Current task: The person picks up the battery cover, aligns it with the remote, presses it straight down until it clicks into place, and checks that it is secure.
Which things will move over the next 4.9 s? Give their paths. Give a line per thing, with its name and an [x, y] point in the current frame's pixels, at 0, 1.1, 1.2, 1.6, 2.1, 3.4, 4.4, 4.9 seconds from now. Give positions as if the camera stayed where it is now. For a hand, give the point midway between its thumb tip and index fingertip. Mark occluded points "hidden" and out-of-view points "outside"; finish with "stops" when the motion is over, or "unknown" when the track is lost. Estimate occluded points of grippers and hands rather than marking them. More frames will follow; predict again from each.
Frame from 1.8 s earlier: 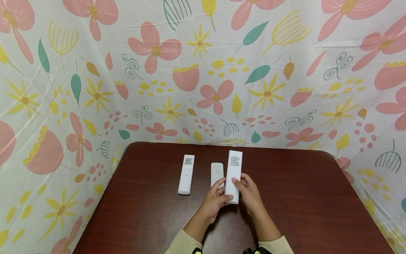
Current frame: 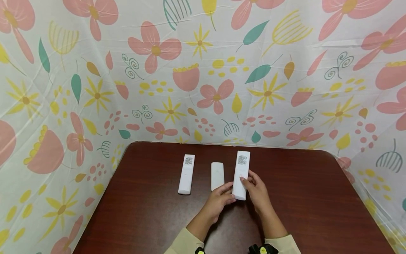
left hand: [241, 189] [247, 192] [248, 193] [249, 194] [251, 195] stops
right hand: [250, 173] [256, 172] [256, 173] [256, 173] [257, 173] [257, 175] stops

